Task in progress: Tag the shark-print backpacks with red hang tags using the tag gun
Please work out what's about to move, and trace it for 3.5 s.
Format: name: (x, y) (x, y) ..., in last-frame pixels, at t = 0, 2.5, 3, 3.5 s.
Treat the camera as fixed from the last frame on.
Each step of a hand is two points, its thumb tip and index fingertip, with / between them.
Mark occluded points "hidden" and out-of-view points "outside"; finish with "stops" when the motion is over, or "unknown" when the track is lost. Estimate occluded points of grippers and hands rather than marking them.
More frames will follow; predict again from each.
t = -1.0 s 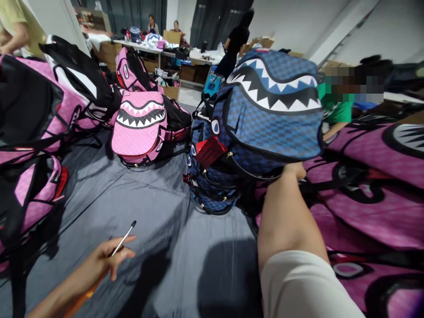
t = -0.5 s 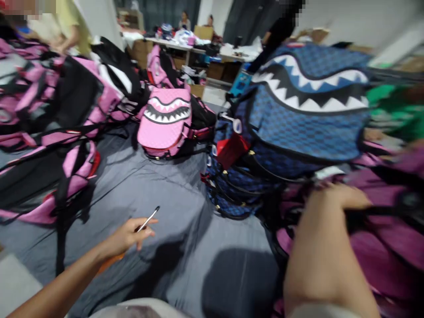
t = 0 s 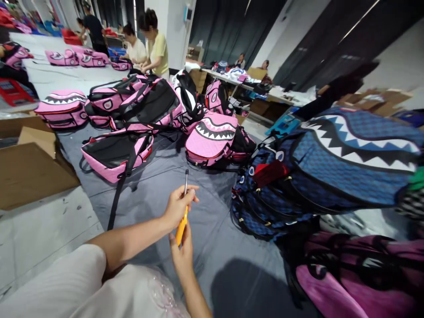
orange tag gun: (182, 223) hidden (184, 269) (204, 241)
black and white backpack: (186, 94) (183, 226) (182, 224) (168, 230)
left hand: (199, 191)/(200, 190) (158, 171)/(155, 175) (154, 194)/(157, 192) (135, 202)/(133, 208)

